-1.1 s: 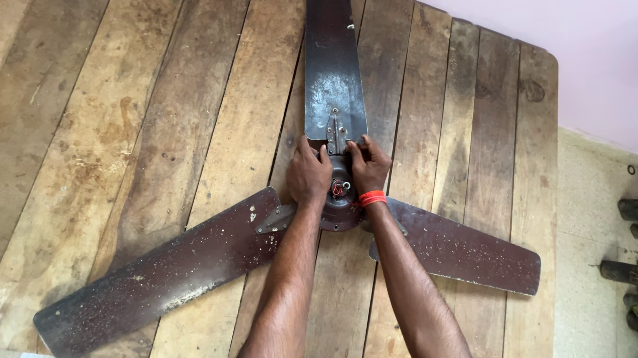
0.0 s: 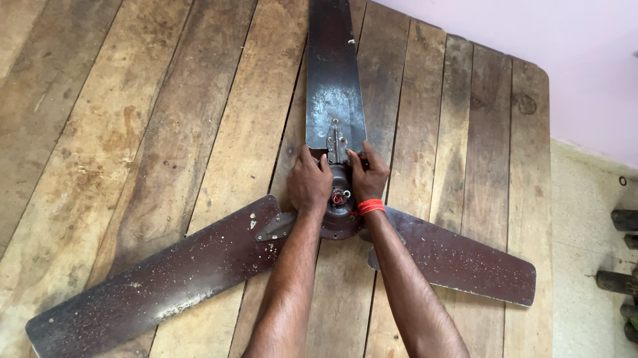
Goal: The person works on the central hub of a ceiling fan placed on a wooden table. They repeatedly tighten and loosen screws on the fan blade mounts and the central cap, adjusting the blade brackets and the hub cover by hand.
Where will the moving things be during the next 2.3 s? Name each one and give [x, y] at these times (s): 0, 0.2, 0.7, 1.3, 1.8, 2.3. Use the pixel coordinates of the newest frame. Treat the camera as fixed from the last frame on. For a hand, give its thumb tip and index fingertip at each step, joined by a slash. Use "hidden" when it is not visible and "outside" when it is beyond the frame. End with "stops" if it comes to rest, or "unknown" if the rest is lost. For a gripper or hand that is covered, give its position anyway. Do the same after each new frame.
dark brown three-blade ceiling fan: [338, 202] [338, 201] [339, 199] [337, 195] [333, 185] [336, 174]
left hand: [323, 156]/[306, 150] [323, 156]/[307, 152] [324, 155]/[306, 146] [321, 167]/[303, 149] [323, 169]/[310, 156] [319, 164]/[323, 175]
right hand: [351, 152]/[363, 140] [351, 152]/[364, 138] [352, 152]/[360, 143] [349, 150]/[359, 156] [366, 167]/[360, 176] [359, 175]/[360, 171]

